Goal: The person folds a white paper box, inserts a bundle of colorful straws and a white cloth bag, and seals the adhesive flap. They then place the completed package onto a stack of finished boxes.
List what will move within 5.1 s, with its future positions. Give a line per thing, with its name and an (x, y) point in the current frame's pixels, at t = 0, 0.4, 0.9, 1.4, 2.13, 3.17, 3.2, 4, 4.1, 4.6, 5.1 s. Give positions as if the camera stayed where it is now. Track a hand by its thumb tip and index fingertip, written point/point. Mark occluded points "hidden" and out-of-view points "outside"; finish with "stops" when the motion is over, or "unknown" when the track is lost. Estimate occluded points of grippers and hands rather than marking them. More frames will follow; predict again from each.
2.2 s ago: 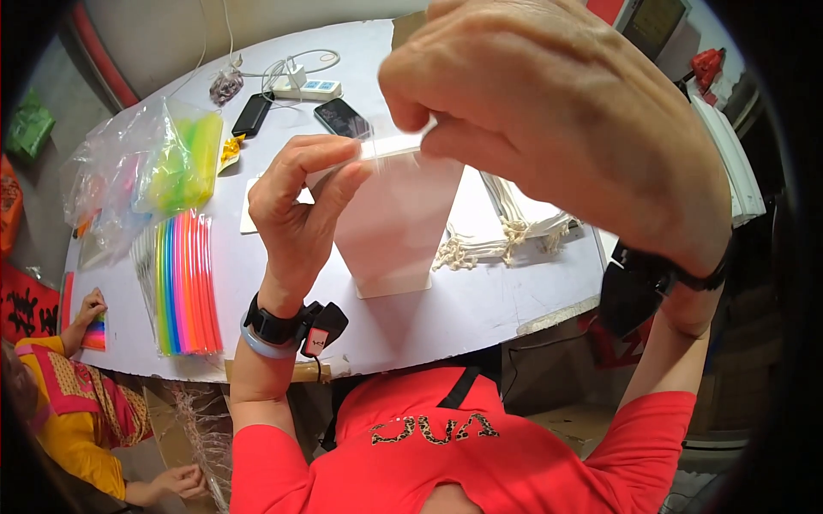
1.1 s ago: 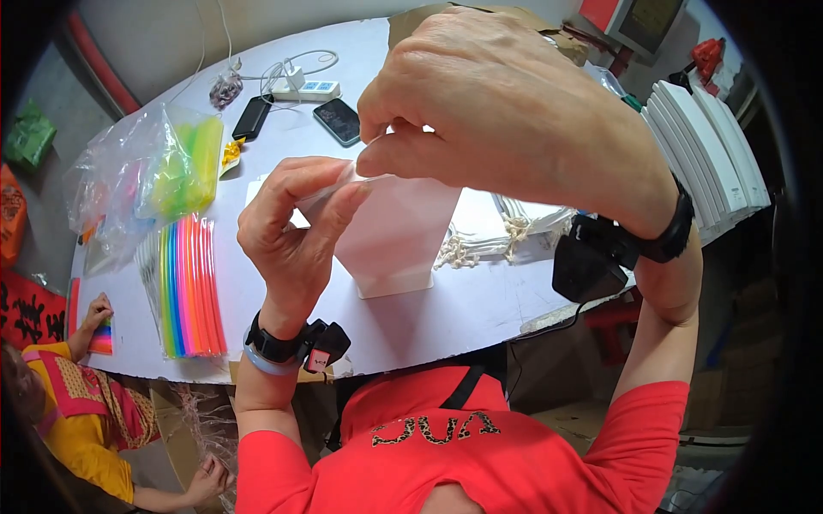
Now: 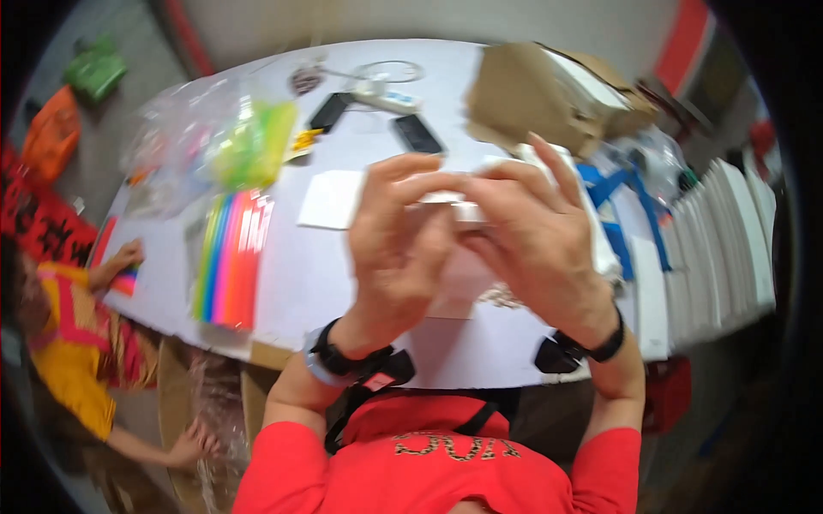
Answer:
white paper box: (450, 257) (438, 284) (360, 296) (405, 292) (405, 292) (405, 292) (405, 292) (405, 292) (405, 292) (405, 292) (376, 301)
pack of colorful straws: (231, 257) (231, 257) (233, 261) (267, 237) (547, 363) (494, 291) (487, 295) (462, 342) (469, 341) (474, 353) (497, 370)
white cloth drawstring bag: (515, 224) (515, 224) (515, 224) (515, 224) (490, 238) (476, 213) (466, 217) (398, 327) (403, 326) (413, 350) (449, 363)
left hand: (445, 215)/(442, 181) (395, 248)/(397, 210) (211, 275)/(193, 263) (244, 280)/(240, 262) (493, 167)/(489, 161) (531, 217)/(518, 199) (518, 223)/(507, 203) (432, 317)/(435, 305) (434, 309)/(436, 299) (445, 334)/(446, 322) (428, 240)/(407, 233)
right hand: (475, 235)/(468, 192) (496, 285)/(494, 241) (339, 353)/(328, 328) (382, 320)/(382, 279) (572, 378)/(566, 360) (533, 325)/(515, 297) (528, 325)/(509, 299) (466, 341)/(463, 305) (454, 328)/(465, 293) (448, 345)/(476, 332) (475, 354)/(500, 350)

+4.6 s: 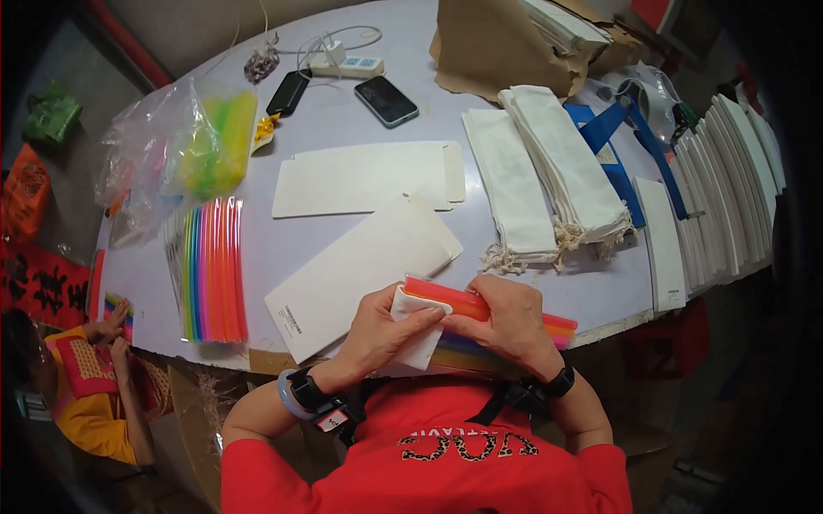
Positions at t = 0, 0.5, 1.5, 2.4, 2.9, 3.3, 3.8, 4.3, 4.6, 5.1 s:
pack of colorful straws: (482, 324) (505, 339) (515, 359) (435, 399) (438, 413) (427, 412) (418, 407) (414, 417) stops
white cloth drawstring bag: (414, 332) (459, 336) (475, 350) (399, 436) (431, 433) (431, 429) (428, 424) (423, 431) stops
thin clear plastic strip: hidden (397, 284) (316, 284) (365, 363) (405, 375) hidden hidden hidden hidden hidden
left hand: (445, 312)/(445, 296) (414, 206)/(390, 201) (253, 143)/(269, 150) (303, 230)/(339, 228) (379, 385)/(376, 355) (189, 427)/(191, 424) (206, 424)/(205, 423) (216, 407)/(215, 397) (206, 403)/(203, 391) (198, 402)/(201, 395)
right hand: (451, 322)/(481, 302) (483, 325)/(510, 317) (502, 345)/(514, 310) (419, 419)/(397, 375) (432, 430)/(382, 383) (417, 429)/(358, 358) (411, 430)/(363, 357) (403, 430)/(364, 375) (404, 433)/(365, 377) (407, 433)/(371, 372)

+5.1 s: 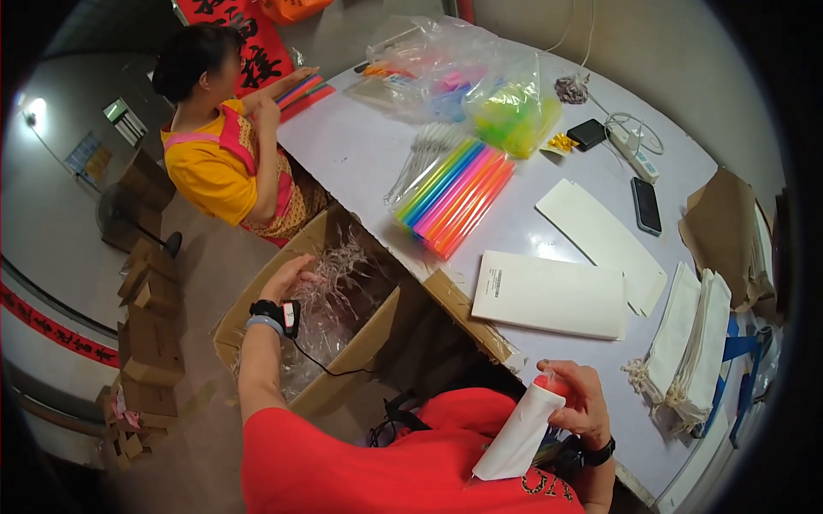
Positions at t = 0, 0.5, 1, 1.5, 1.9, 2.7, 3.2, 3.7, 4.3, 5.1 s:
white paper box: (549, 296) (549, 296) (549, 296) (549, 296) (549, 296) (549, 296) (556, 298) (571, 317) (669, 344) (650, 329)
pack of colorful straws: (552, 415) (552, 418) (559, 413) (553, 407) (554, 407) (570, 411) (613, 436) (602, 452) (714, 458) hidden
white cloth drawstring bag: (517, 434) (520, 438) (526, 435) (521, 428) (522, 429) (527, 421) (579, 420) (588, 423) (691, 445) (718, 367)
left hand: (308, 261)/(312, 258) (283, 262)/(286, 257) (287, 272)/(293, 273) (290, 271)/(290, 274) (283, 268)/(284, 269) (296, 229)/(290, 216) (603, 283)/(591, 262) (627, 277)/(609, 275) (727, 311)/(690, 310) (716, 299)/(681, 307)
right hand: (549, 421)/(541, 364) (548, 425)/(542, 374) (556, 423)/(549, 378) (553, 413)/(544, 374) (552, 414)/(544, 377) (564, 412)/(569, 369) (608, 429)/(624, 402) (612, 430)/(624, 406) unknown

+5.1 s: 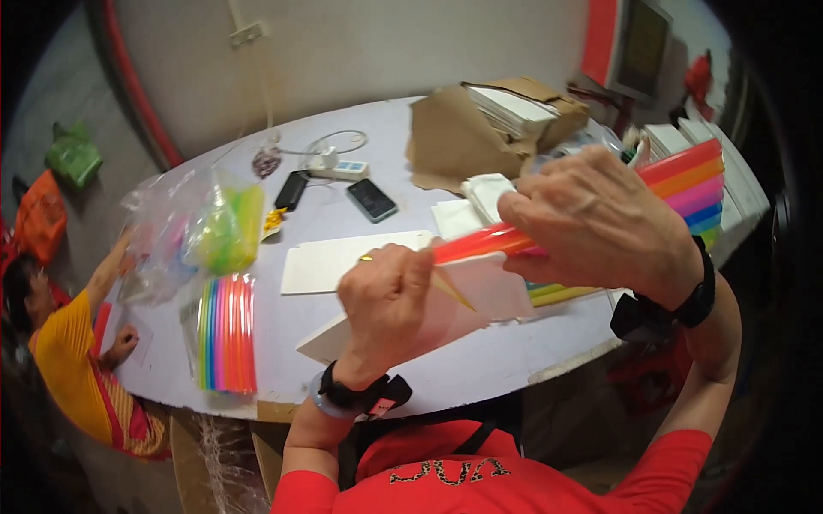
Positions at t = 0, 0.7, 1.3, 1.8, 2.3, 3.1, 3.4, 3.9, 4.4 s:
white paper box: (418, 312) (453, 326) (423, 344) (393, 341) (375, 342) (355, 341) (351, 356) (352, 364) (369, 345)
pack of colorful straws: (598, 238) (552, 252) (549, 154) (428, 184) (373, 285) (342, 309) (333, 337) (343, 352) hidden
white cloth drawstring bag: (495, 285) (506, 302) (474, 124) (375, 214) (301, 289) (335, 294) (334, 323) (334, 338) (363, 320)
left hand: (434, 249)/(415, 282) (441, 245)/(433, 273) (435, 312)/(436, 270) (387, 318)/(370, 244) (357, 317)/(336, 253) (308, 307)/(297, 292) (298, 328)/(284, 328) (295, 336)/(275, 339) (335, 354)/(341, 323)
right hand: (532, 251)/(547, 214) (550, 250)/(527, 200) (430, 284)/(414, 260) (428, 109)/(430, 89) (357, 267)/(398, 246) (382, 296)/(391, 277) (376, 320)/(380, 303) (366, 320)/(378, 310) (392, 300)/(380, 278)

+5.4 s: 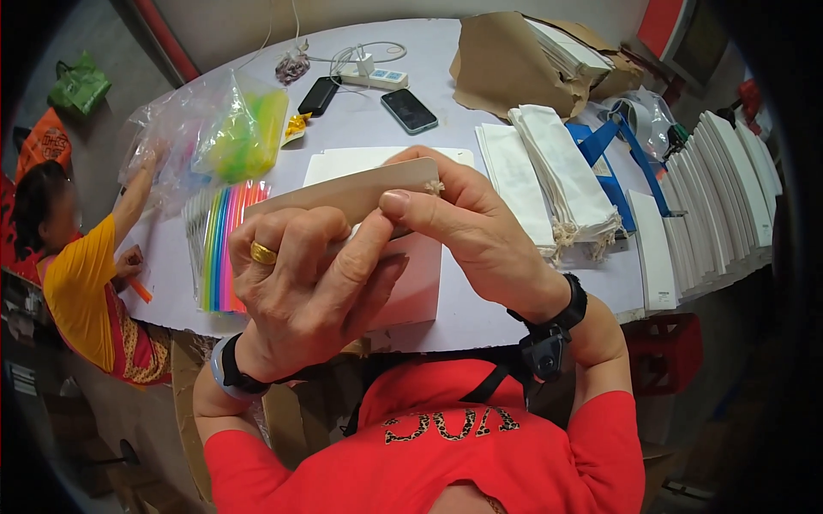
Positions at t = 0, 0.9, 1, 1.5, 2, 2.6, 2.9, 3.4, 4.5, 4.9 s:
white paper box: (401, 263) (378, 278) (368, 282) (357, 278) (357, 283) (358, 274) (361, 271) (370, 281) (379, 268) (377, 274)
white cloth drawstring bag: hidden (366, 241) (354, 246) (337, 236) (339, 241) (339, 232) (342, 236) (352, 246) hidden hidden
left hand: (379, 258)/(383, 216) (337, 263)/(332, 240) (317, 268)/(314, 253) (263, 260)/(276, 234) (280, 251)/(272, 227) (292, 250)/(282, 234) (296, 250)/(275, 236) (299, 254)/(288, 233) (326, 261)/(332, 250) (342, 267)/(340, 240)
right hand: (400, 195)/(368, 173) (405, 225)/(404, 195) (403, 230)/(403, 200) (407, 227)/(407, 190) (407, 232)/(412, 198) (406, 226)/(413, 189) (409, 227)/(416, 190) (420, 242)/(424, 209) (414, 255)/(408, 247) (414, 270)/(413, 249)

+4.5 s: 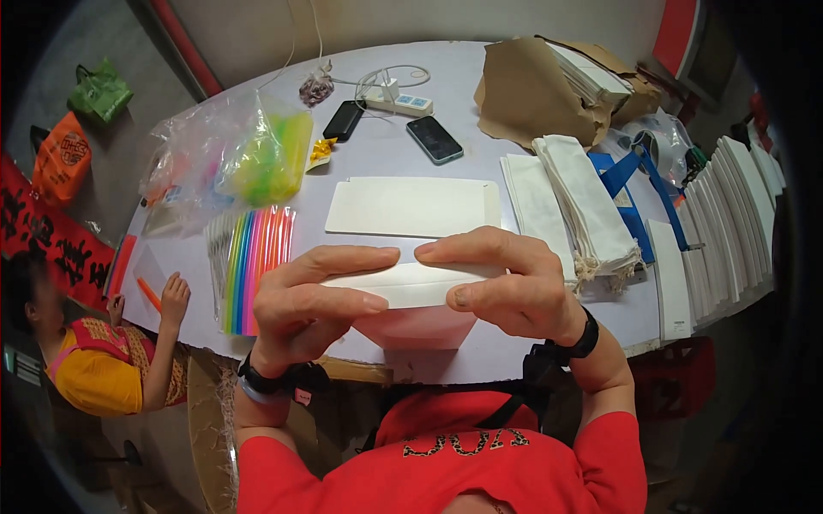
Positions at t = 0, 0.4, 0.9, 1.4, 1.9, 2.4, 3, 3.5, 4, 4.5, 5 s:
white paper box: (414, 315) (414, 322) (409, 318) (412, 313) (411, 321) (411, 309) (517, 290) (512, 287) (502, 267) (531, 281) (519, 300)
left hand: (361, 305)/(368, 297) (378, 314)/(379, 290) (366, 291)/(370, 267) (369, 296)/(378, 274) (369, 327)/(369, 304) (327, 275)/(317, 265) (469, 239)/(457, 221) (462, 249)/(451, 229) (450, 207)/(445, 192) (484, 240)/(489, 228) (498, 251)/(502, 232)
right hand: (448, 301)/(444, 295) (449, 318)/(451, 300) (437, 284)/(439, 265) (442, 297)/(444, 271) (437, 317)/(432, 285) (448, 318)/(444, 292) (689, 219)/(684, 215) (695, 201)/(691, 210) (708, 244)/(708, 251) (634, 294)/(628, 299) (530, 302)/(525, 282)

